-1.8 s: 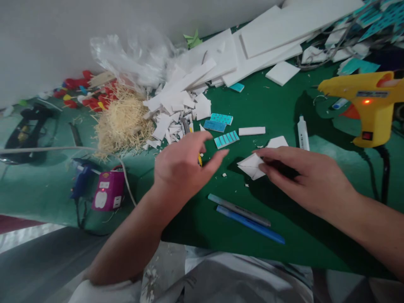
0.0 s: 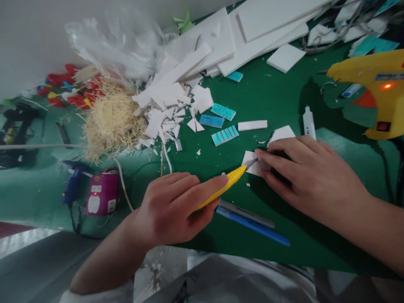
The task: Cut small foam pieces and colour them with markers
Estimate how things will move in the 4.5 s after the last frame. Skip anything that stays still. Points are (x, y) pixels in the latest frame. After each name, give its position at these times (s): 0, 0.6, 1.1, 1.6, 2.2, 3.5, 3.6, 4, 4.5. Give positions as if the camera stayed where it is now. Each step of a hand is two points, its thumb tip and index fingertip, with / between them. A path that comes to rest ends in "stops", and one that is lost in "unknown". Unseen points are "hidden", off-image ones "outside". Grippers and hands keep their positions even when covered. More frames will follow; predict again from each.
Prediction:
yellow utility knife: (224, 185) (221, 196) (221, 203) (215, 213) (181, 216) (216, 216) (216, 215) (219, 221) (219, 221)
left hand: (210, 192)/(227, 181) (229, 205)/(229, 186) (250, 196)/(253, 178) (237, 193)/(251, 187) (211, 199)/(227, 193) (247, 203)/(245, 186) (248, 204)/(246, 187) (245, 204)/(247, 189) (246, 203)/(249, 188)
right hand: (263, 166)/(255, 154) (259, 170)/(255, 155) (257, 169)/(254, 155) (259, 170)/(253, 156) (257, 173)/(254, 153) (258, 169)/(250, 153) stops

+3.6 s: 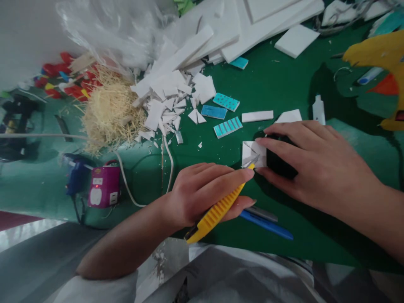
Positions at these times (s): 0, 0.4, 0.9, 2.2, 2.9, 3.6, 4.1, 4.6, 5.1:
white notched foam piece: (254, 155) (254, 154) (254, 155) (253, 162) (250, 166) (285, 138) (261, 154) (247, 142) (246, 145)
yellow utility knife: (219, 208) (222, 214) (222, 214) (190, 145) (181, 130) stops
small white foam triangle: hidden hidden hidden hidden hidden (216, 148) (206, 138) (196, 130) (196, 130)
left hand: (252, 197)/(250, 179) (249, 197)/(251, 182) (249, 196)/(253, 181) (217, 156)/(222, 137) (254, 178)/(245, 180) (224, 150)/(221, 155) (226, 148)/(227, 136) (232, 153)/(236, 139) (232, 151)/(236, 145)
right hand: (262, 161)/(254, 146) (261, 162)/(253, 147) (261, 160)/(255, 146) (270, 162)/(251, 151) (261, 168)/(243, 166) (282, 138)/(289, 135) (273, 155)/(252, 139) (274, 150)/(256, 134) (261, 163)/(249, 148)

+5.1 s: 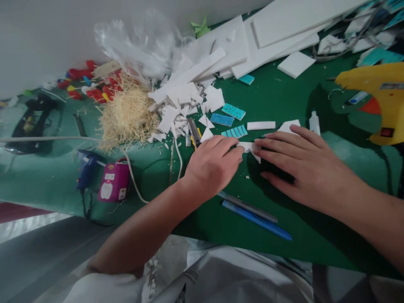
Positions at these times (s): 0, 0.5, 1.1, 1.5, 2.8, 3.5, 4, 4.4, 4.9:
white marker with teal end: (314, 124) (314, 124) (314, 124) (314, 124) (314, 124) (314, 124) (314, 124) (332, 121) (352, 165)
grey pen: (246, 207) (246, 207) (246, 207) (246, 207) (247, 198) (250, 198) stops
left hand: (238, 155)/(241, 150) (242, 158)/(244, 147) (241, 159)/(241, 153) (206, 146)/(197, 126) (219, 191)/(217, 190) (237, 207)/(225, 211) (238, 192)/(234, 188) (235, 167)/(237, 159) (240, 163)/(250, 147)
right hand: (264, 166)/(253, 153) (265, 162)/(252, 147) (268, 161)/(258, 156) (305, 143)/(297, 120) (307, 160)/(274, 160) (286, 163)/(268, 155) unknown

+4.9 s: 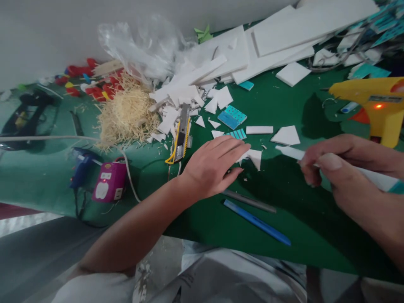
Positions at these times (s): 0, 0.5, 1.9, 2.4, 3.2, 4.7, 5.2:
white marker with teal end: (344, 169) (322, 167) (297, 158) (297, 157) (302, 164) (299, 157) (299, 156)
left hand: (239, 165)/(249, 150) (239, 165)/(247, 157) (233, 166)/(241, 161) stops
right hand: (307, 151)/(300, 161) (276, 152)/(273, 155) (269, 152)/(273, 160) (271, 154)/(275, 161) (274, 156)/(281, 170) (269, 150)/(278, 163) (271, 151)/(277, 161)

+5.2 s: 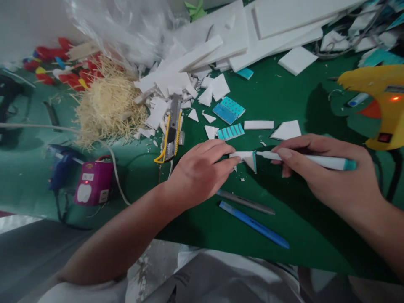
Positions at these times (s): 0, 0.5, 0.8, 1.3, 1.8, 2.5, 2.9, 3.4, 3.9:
white marker with teal end: (309, 160) (308, 163) (312, 169) (304, 161) (310, 165) (304, 161) (310, 166) (306, 165) (303, 162)

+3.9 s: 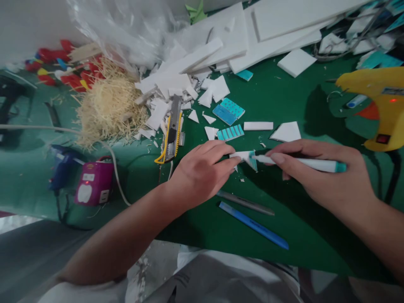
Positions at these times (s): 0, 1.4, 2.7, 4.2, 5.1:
left hand: (230, 166)/(240, 160) (232, 166)/(241, 161) (230, 164)/(250, 137) (236, 168)/(232, 159) (235, 168)/(233, 159)

